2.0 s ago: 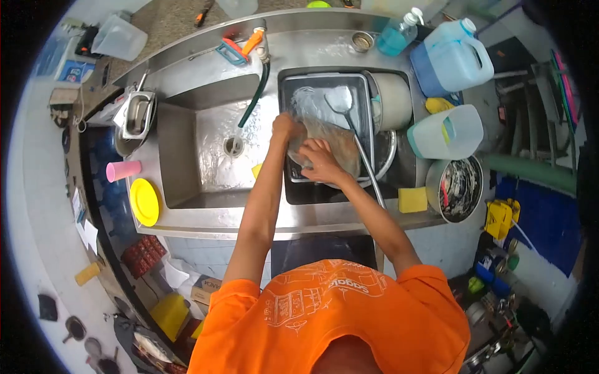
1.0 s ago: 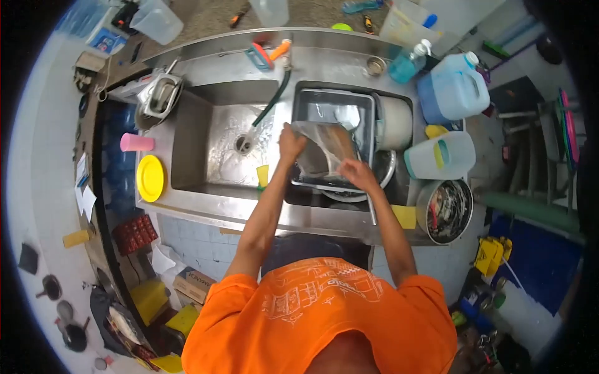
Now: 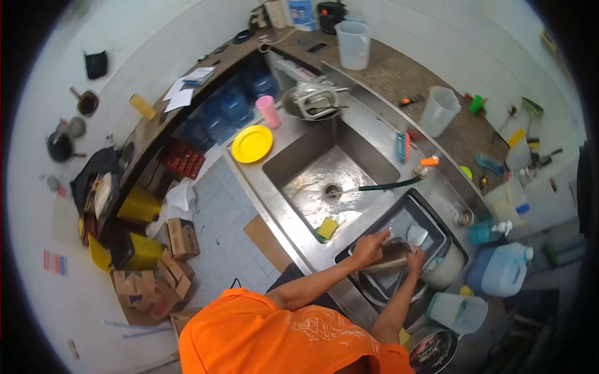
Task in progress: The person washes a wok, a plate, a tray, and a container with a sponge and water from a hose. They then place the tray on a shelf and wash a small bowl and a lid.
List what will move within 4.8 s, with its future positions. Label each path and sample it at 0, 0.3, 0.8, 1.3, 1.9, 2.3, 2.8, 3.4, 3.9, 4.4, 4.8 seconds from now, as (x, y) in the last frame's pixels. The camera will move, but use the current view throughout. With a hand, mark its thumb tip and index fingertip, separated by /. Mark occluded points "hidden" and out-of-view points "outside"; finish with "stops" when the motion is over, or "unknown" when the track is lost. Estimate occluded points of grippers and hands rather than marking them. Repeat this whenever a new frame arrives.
small steel tray: (387, 257) (388, 253) (385, 250) (391, 269) (405, 269) (409, 271) (404, 267) (410, 277) (430, 282) (424, 291) (414, 290)
clear plastic wrap: (387, 254) (389, 251) (389, 249) (397, 263) (411, 265) (414, 267) (411, 259) (399, 263) (391, 256) (381, 259) (376, 255)
left hand: (379, 244)/(387, 232) (381, 237)/(390, 226) (387, 230)/(398, 221) (403, 265)/(407, 248) (409, 281)/(418, 268) (406, 285)/(421, 270) (413, 250)/(412, 250) (391, 252)/(394, 257) (389, 242)/(382, 237) (381, 261)/(379, 245) (381, 243)/(382, 243)
right hand: (410, 251)/(412, 242) (411, 255)/(411, 249) (406, 253)/(409, 252) (407, 259)/(409, 254) (419, 279)/(419, 280) (423, 282)/(423, 281) (410, 274)/(415, 269) (436, 277)/(429, 276) (469, 284)/(460, 285) (454, 291)/(448, 288) (445, 291)/(435, 293)

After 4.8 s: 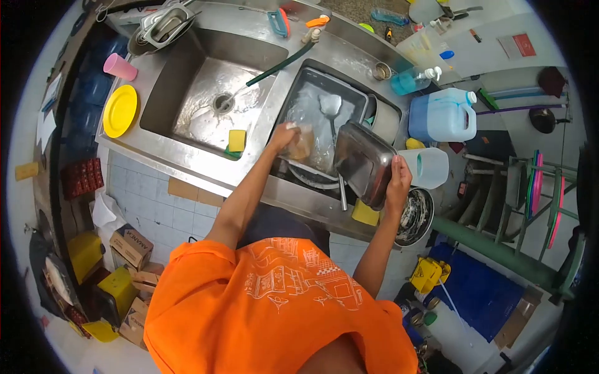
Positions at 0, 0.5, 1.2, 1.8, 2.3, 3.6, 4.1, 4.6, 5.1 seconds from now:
small steel tray: (363, 164) (298, 100) (278, 106) (310, 112) (311, 118) (311, 118) (311, 118) (314, 121) (322, 122)
clear plastic wrap: (299, 142) (303, 135) (296, 154) (306, 129) (353, 122) hidden hidden hidden hidden
yellow sponge: (366, 213) (366, 213) (366, 213) (366, 213) (366, 213) (366, 213) (366, 213) (363, 206) (419, 160)
left hand: (299, 128)/(300, 128) (298, 126)/(305, 125) (296, 139)/(298, 144) (342, 128)/(335, 120) (200, 220)/(200, 214) (183, 328)/(177, 323) (200, 219)/(201, 211) (291, 128)/(289, 132) (293, 133)/(293, 130)
right hand: (398, 153)/(388, 158) (318, 108)/(321, 105) (277, 139)/(281, 133) (342, 127)/(332, 114) (346, 120)/(351, 113) (195, 247)/(194, 246) (402, 221)/(402, 217) (366, 208)/(376, 202) (416, 163)/(423, 156)

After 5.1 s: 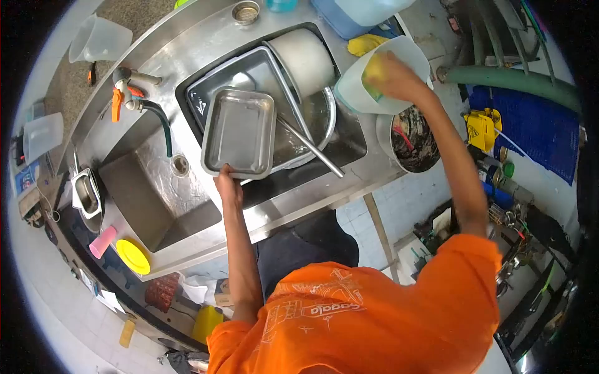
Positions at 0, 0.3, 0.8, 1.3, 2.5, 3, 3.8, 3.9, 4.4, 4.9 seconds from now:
small steel tray: (240, 133) (226, 147) (216, 184) (156, 235) (134, 206) (146, 216) (141, 202) (145, 201) (152, 221) (145, 214)
yellow sponge: (376, 69) (370, 73) (351, 86) (177, 201) (154, 219) (162, 225) (167, 223) (166, 227) (142, 212) (136, 214)
left hand: (231, 166)/(230, 161) (221, 180)/(221, 179) (208, 201)/(206, 191) (156, 242)/(149, 232) (134, 217)/(128, 210) (133, 219)/(134, 214) (150, 217)/(154, 216) (150, 217)/(154, 216) (155, 222)/(159, 224) (138, 216)/(150, 219)
right hand: (375, 76)/(379, 57) (378, 78)/(375, 69) (356, 82)/(352, 53) (186, 198)/(172, 189) (154, 217)/(151, 214) (169, 230)/(160, 224) (173, 216)/(161, 213) (172, 222)/(162, 223) (149, 222)/(145, 210) (142, 215)/(134, 210)

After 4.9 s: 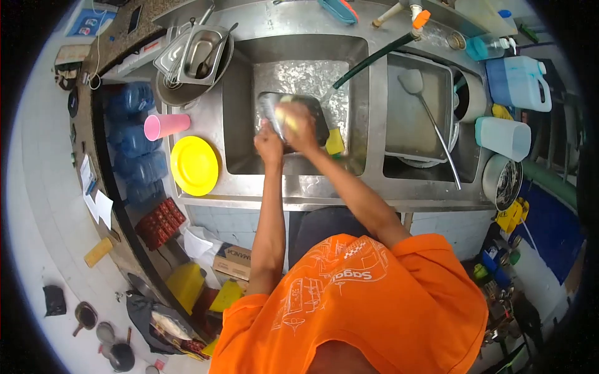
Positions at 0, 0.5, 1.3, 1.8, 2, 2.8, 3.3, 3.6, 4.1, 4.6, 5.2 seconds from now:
small steel tray: (292, 120) (274, 122) (282, 127) (285, 137) (283, 135) (281, 124) (287, 116) (296, 117) (305, 119) stops
yellow sponge: (285, 112) (309, 119) (290, 151) (280, 110) (284, 108) (282, 148) (427, 136) (520, 135) (498, 128) (503, 131) (540, 153)
left hand: (269, 118)/(280, 130) (250, 143)/(260, 132) (261, 138)/(255, 127) (265, 154)/(255, 135) (263, 153)/(256, 140) (261, 144)/(249, 127) (266, 137)/(265, 135) (300, 141)/(290, 138) (409, 122)/(407, 114) (435, 117)/(436, 118) (436, 114)/(438, 116)
right hand: (286, 118)/(282, 106) (300, 110)/(300, 102) (286, 150)/(282, 139) (283, 116)/(283, 103) (284, 123)/(283, 104) (280, 152)/(276, 142) (435, 133)/(432, 126) (519, 132)/(521, 132) (497, 133)/(498, 117) (505, 138)/(501, 123) (539, 161)/(542, 142)

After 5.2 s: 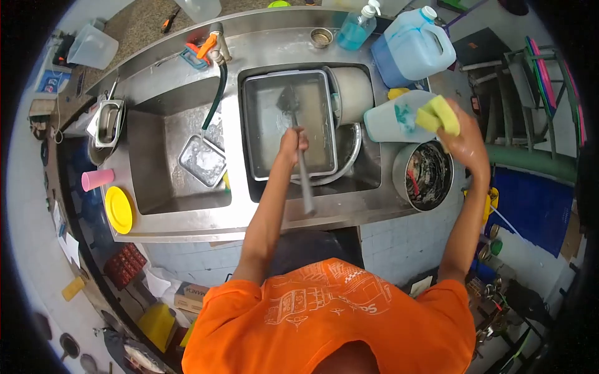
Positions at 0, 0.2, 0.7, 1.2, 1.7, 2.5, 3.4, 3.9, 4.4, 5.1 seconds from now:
long metal spatula: (298, 145) (286, 170) (257, 193) (249, 201) (214, 199) (210, 198) (227, 200) (267, 182) (291, 151) (309, 153)
yellow sponge: (437, 116) (389, 123) (279, 127) (279, 141) (223, 162) (233, 158) (268, 143) (279, 131) (295, 142) (309, 182)
left hand: (298, 124)/(302, 126) (291, 149)/(295, 160) (258, 171)/(259, 191) (252, 186)/(255, 208) (214, 200)/(213, 209) (215, 194)/(213, 201) (232, 198)/(229, 204) (276, 170)/(275, 188) (298, 158)/(303, 169) (309, 116)/(314, 133)
right hand: (439, 127)/(438, 100) (396, 130)/(393, 109) (281, 126)/(283, 109) (279, 129)/(276, 128) (228, 163)/(218, 154) (242, 162)/(233, 147) (271, 146)/(273, 134) (275, 108)/(271, 116) (289, 126)/(290, 131) (294, 185)/(299, 179)

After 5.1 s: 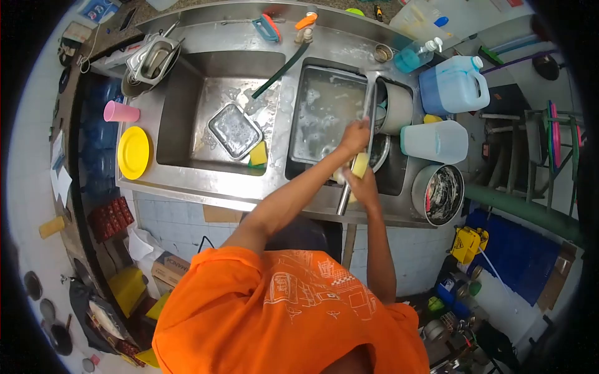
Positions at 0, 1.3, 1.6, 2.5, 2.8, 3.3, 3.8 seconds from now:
long metal spatula: (358, 145) (255, 103) stops
yellow sponge: (358, 168) (468, 141) (401, 147) (360, 164) (350, 154) (330, 132) (301, 106)
gray plastic tub: (330, 117) (330, 117) (336, 118) (344, 120) (355, 133) (371, 118) (267, 142)
left hand: (367, 114)/(364, 130) (261, 131)/(264, 136) (324, 153)/(324, 158) (367, 134)/(362, 138) (380, 141)/(373, 137) (372, 158)/(375, 152) (214, 151)/(209, 136)
right hand: (344, 167)/(347, 164) (465, 130)/(468, 127) (400, 140)/(402, 137) (354, 159)/(360, 157) (329, 157)/(326, 154) (309, 150)/(319, 126) (288, 110)/(310, 101)

